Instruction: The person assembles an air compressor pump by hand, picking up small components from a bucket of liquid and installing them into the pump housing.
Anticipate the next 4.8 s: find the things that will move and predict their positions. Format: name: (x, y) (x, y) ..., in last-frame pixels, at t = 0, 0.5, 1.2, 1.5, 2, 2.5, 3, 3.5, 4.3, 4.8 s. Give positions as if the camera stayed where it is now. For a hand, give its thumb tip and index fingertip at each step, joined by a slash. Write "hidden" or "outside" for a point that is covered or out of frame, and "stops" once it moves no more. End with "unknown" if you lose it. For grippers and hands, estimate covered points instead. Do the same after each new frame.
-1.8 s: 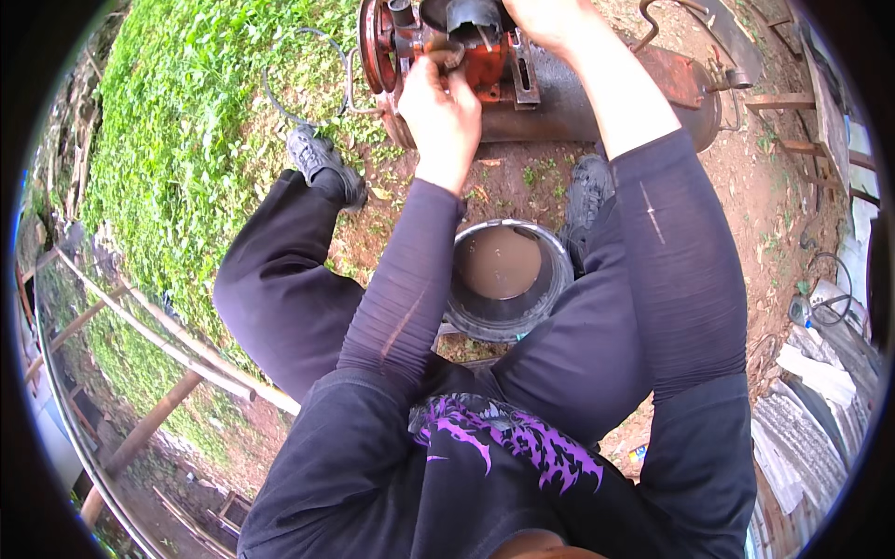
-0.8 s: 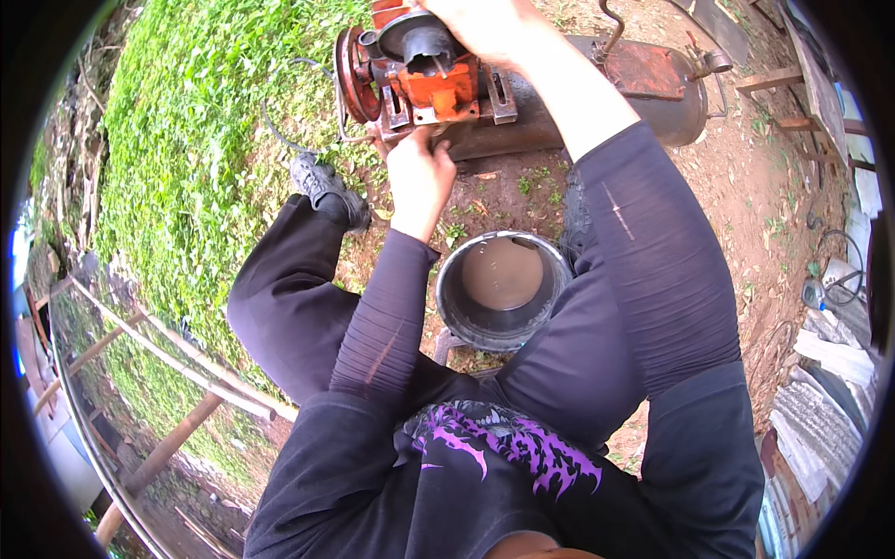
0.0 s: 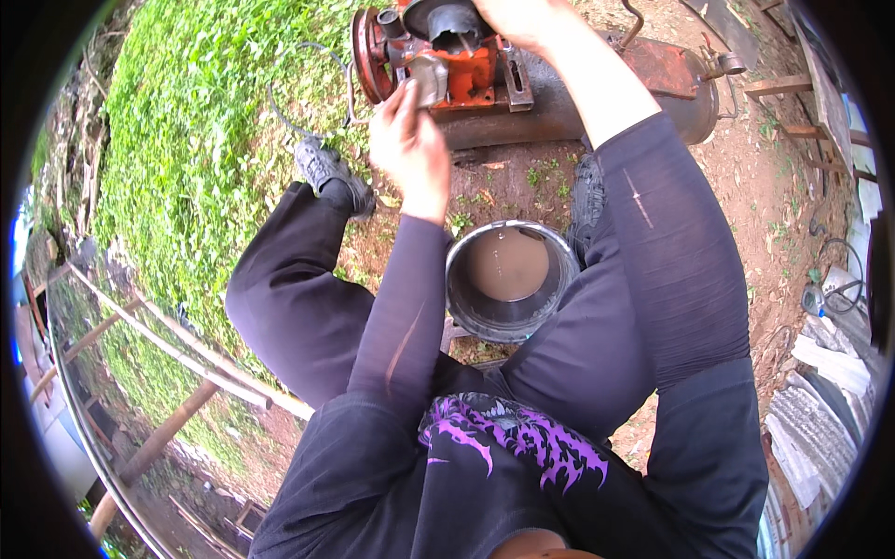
folded brown sandpaper piece: (427, 80) (431, 85) (405, 85) (430, 74) (483, 124) (418, 71) (459, 70) (440, 79) (374, 81) (407, 38)
left hand: (418, 106)/(414, 81) (449, 101)/(439, 96) (427, 95)/(429, 103) (443, 94)/(438, 81) (476, 146)/(467, 141) (451, 73)/(437, 77) (481, 76)/(462, 74) (432, 86)/(426, 92) (372, 107)/(362, 118) (427, 48)/(415, 35)

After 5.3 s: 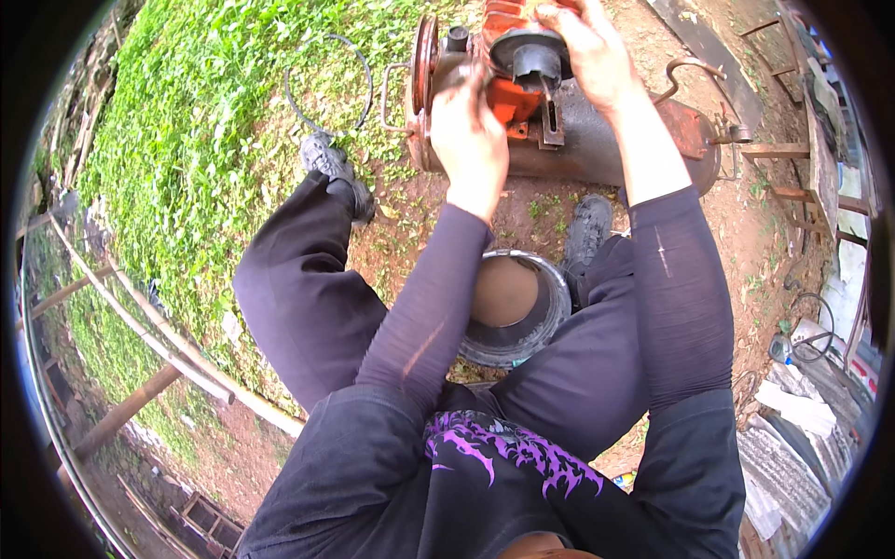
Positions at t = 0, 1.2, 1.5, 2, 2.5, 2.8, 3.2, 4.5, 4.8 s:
folded brown sandpaper piece: (473, 63) (470, 88) hidden hidden hidden hidden hidden hidden hidden
left hand: (481, 94)/(481, 74) (481, 121)/(479, 111) (508, 271)/(505, 257) (497, 301)/(491, 294) (505, 292)/(492, 284) (512, 281)/(500, 277) (504, 271)/(502, 273) (491, 283)/(483, 279) (503, 233)/(482, 229)
right hand: (545, 6)/outside (548, 13)/outside (551, 1)/outside (715, 96)/(714, 73) (699, 113)/(700, 91) (686, 106)/(690, 82) (681, 110)/(686, 86) (647, 132)/(648, 114) (591, 161)/(597, 142)

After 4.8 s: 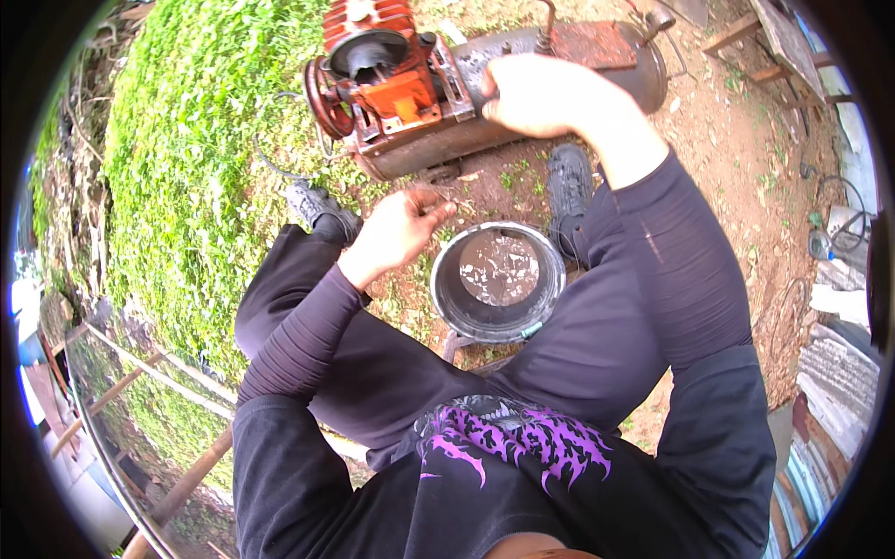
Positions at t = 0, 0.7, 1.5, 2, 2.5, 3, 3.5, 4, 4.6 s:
thin metal blade tool: (456, 204) (403, 133) (405, 112) (393, 95) (376, 97) (378, 90) (373, 94) (382, 78) (378, 83)
left hand: (451, 210)/(438, 213) (388, 142)/(384, 137) (391, 135)/(389, 123) (310, 96)/(304, 93) (319, 106)/(331, 77) (318, 107)/(331, 91) (322, 112)/(335, 99) stops
right hand: (492, 112)/(498, 92) (425, 138)/(431, 130) (401, 118)/(407, 123) (402, 109)/(415, 125) (380, 90)/(378, 114) (384, 85)/(385, 105) (383, 84)/(384, 101) (391, 74)/(392, 85) (389, 83)/(386, 92)

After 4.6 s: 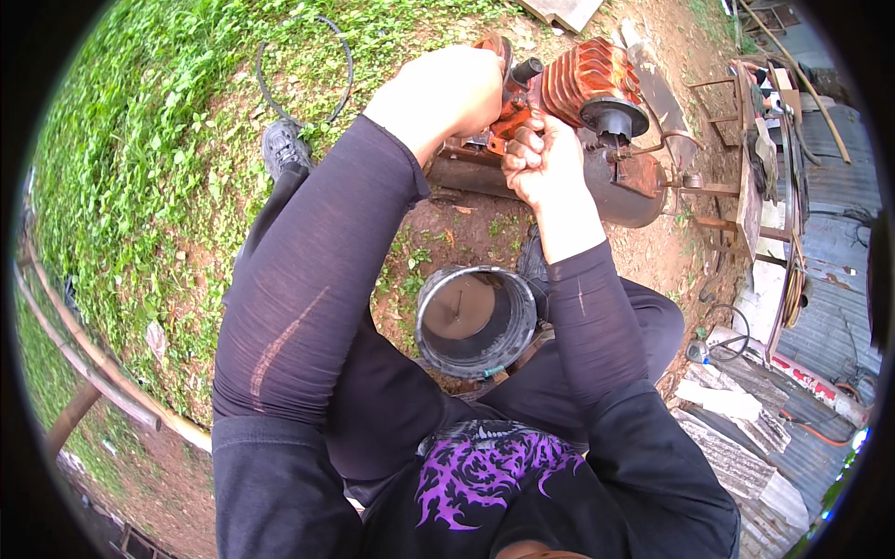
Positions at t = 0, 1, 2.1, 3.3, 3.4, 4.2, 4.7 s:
right hand: (535, 114)/(539, 124) (542, 111)/(548, 128) (537, 104)/(537, 120) (540, 106)/(540, 125) (539, 105)/(539, 125) (540, 110)/(540, 126) (527, 97)/(527, 108)

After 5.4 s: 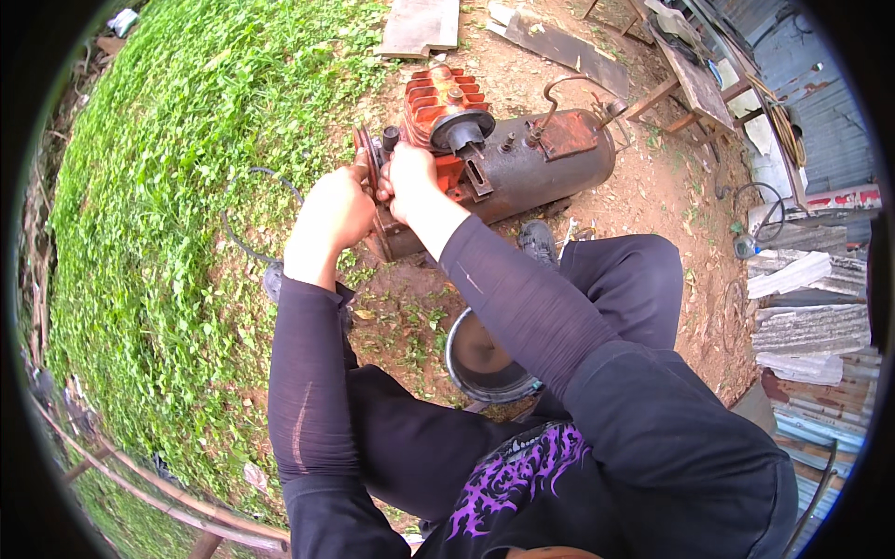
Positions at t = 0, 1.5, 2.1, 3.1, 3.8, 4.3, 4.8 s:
right hand: (400, 143)/(391, 161) (420, 169)/(414, 186) (411, 155)/(407, 168) (410, 152)/(404, 169) (414, 155)/(408, 171) (420, 166)/(414, 192) (418, 169)/(416, 190)

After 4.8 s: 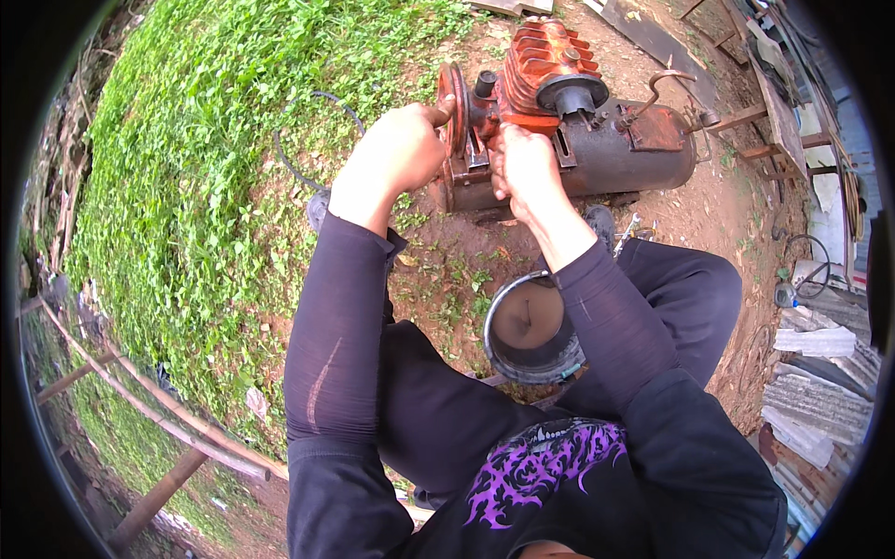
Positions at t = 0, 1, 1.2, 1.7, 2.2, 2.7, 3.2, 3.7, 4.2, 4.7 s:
right hand: (507, 123)/(501, 144) (525, 116)/(522, 136) (514, 112)/(510, 130) (516, 123)/(511, 141) (519, 118)/(521, 141) (505, 117)/(512, 141) (518, 113)/(523, 133) (522, 113)/(532, 127) (531, 114)/(541, 135) (526, 123)/(531, 149)

